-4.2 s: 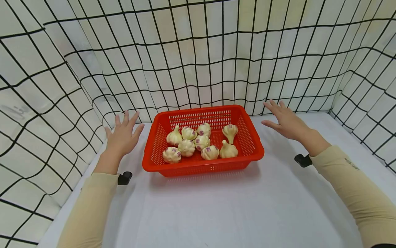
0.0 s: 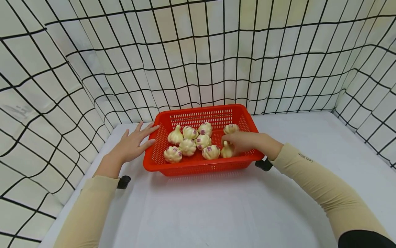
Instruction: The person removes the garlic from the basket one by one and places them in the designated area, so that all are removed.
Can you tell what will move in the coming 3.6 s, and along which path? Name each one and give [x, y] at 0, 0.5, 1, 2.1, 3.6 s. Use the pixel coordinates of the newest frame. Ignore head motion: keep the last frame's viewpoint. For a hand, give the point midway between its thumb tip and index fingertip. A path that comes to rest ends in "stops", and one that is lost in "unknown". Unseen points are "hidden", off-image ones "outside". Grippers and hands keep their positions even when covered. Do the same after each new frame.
white garlic bulb: hidden [228, 147] [230, 142] [236, 135] [259, 121]

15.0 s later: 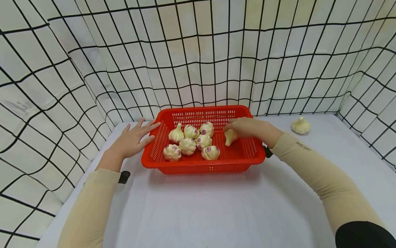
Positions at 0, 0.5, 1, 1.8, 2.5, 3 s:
white garlic bulb: hidden hidden [235, 127] [247, 121] [268, 115] [283, 112]

